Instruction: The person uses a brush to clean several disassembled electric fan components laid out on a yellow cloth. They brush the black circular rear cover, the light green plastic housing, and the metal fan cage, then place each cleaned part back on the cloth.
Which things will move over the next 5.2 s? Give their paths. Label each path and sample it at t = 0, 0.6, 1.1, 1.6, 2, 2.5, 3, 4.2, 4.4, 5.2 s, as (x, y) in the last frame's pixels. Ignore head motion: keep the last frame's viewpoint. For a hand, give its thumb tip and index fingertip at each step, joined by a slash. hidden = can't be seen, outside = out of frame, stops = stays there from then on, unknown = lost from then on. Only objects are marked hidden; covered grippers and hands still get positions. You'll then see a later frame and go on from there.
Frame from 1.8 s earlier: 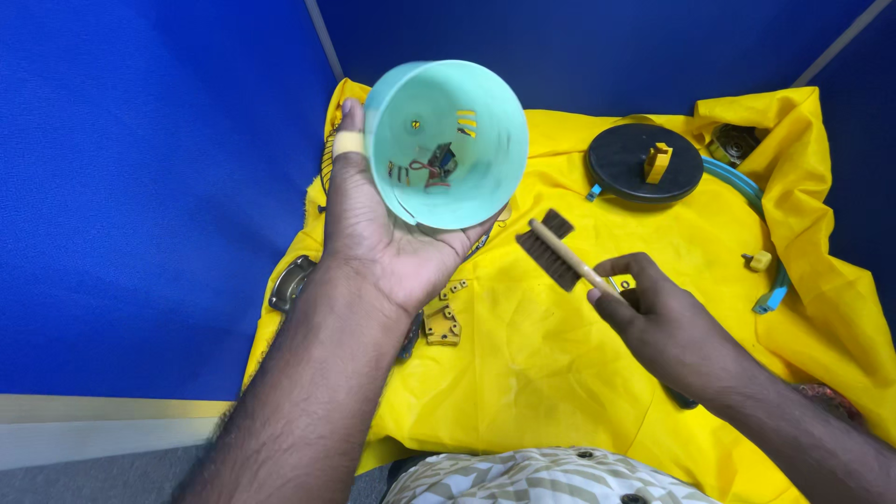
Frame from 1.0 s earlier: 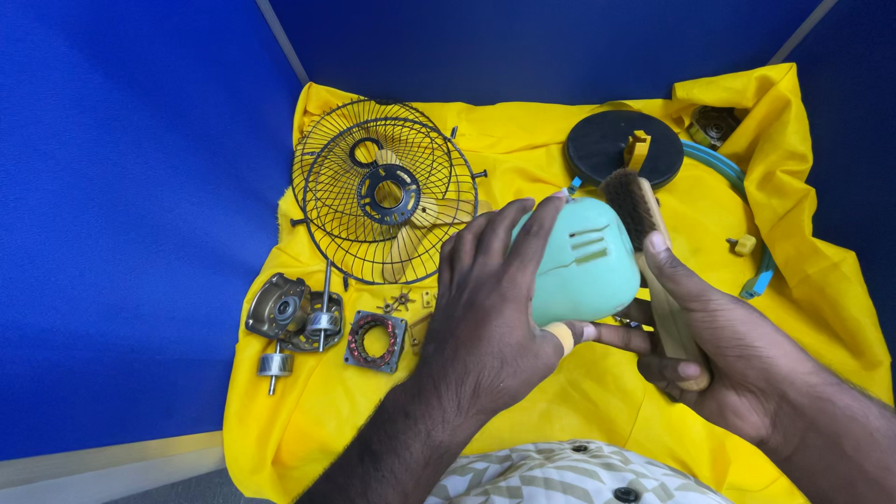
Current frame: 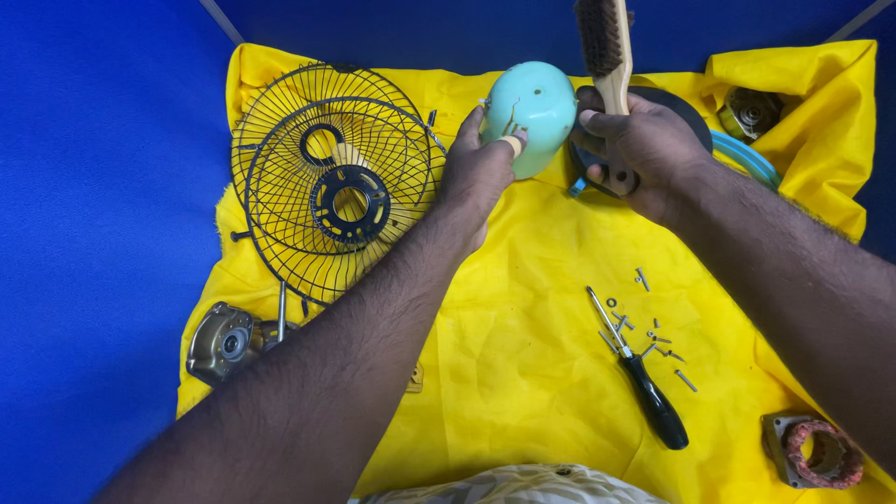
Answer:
light green plastic housing: (531, 116) (519, 145) stops
wooden brush: (613, 81) (490, 194) (469, 186) (500, 172) (644, 246) (706, 287) (543, 303) (573, 340) (546, 288) (565, 342)
black wire fan cage with wide slotted hub: (349, 204) (349, 204) (345, 211) (355, 206) (442, 237) (511, 273) (504, 286) (463, 284) (498, 306) (482, 261)
left hand: (518, 142)/(478, 112) (321, 234)/(301, 255) (327, 271)/(297, 293) (315, 276)/(305, 276) (272, 322)/(317, 307) (328, 276)/(363, 328) (347, 274)/(396, 311) (296, 275)/(359, 313) (347, 284)/(403, 319) (308, 260)/(368, 304)
right hand: (588, 116)/(579, 106) (476, 235)/(470, 225) (450, 217)/(441, 204) (459, 212)/(456, 172) (609, 269)/(597, 233) (664, 328)/(660, 294) (571, 362)/(566, 306) (585, 389)/(592, 328) (566, 353)/(577, 302) (588, 404)/(589, 336)

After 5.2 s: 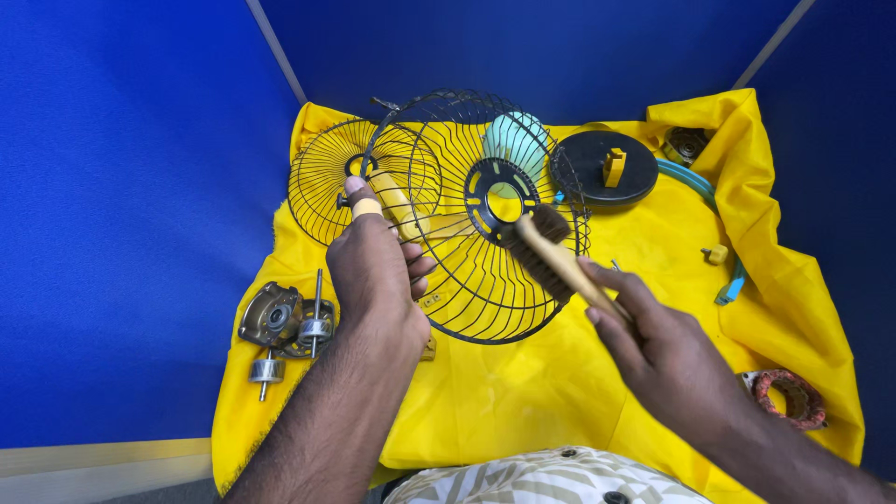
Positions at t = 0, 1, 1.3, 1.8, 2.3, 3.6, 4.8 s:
wooden brush: (564, 269) (582, 165) (543, 284) (482, 182) (612, 183) (558, 185) (564, 209)
black wire fan cage with wide slotted hub: (490, 210) (542, 247) (483, 217) (510, 241) (521, 231) (494, 237) (478, 233)
left hand: (350, 184)/(395, 230) (418, 205)/(458, 246) (347, 191)/(394, 233) (398, 203)/(444, 242) (393, 197)/(435, 235) (373, 205)/(420, 249) (355, 206)/(404, 248)
right hand: (589, 318)/(585, 266) (578, 198)/(592, 153) (568, 341)/(559, 283) (520, 243)/(520, 202) (619, 215)/(628, 184) (561, 206)/(569, 175) (575, 243)/(581, 206)

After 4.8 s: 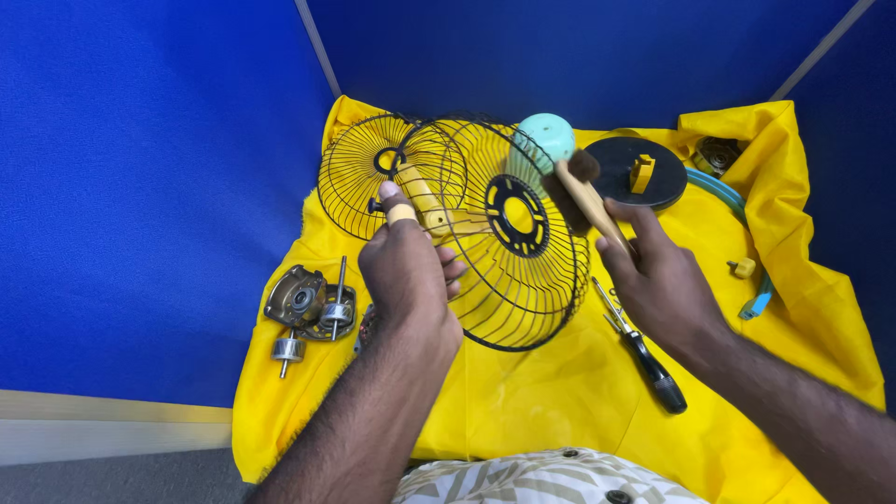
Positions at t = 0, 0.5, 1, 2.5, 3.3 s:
wooden brush: (591, 206) (584, 239) (513, 263) (587, 215) (555, 262)
black wire fan cage with wide slotted hub: (504, 224) (477, 208) (499, 218) (515, 220) (498, 191)
left hand: (384, 190)/(429, 234) (346, 178)/(393, 223) (369, 180)/(415, 225) (390, 169)/(431, 219) (371, 138)/(411, 197)
right hand: (600, 241)/(609, 205) (593, 276)/(600, 235) (548, 322)/(546, 265) (590, 247)/(602, 208) (578, 307)/(577, 246)

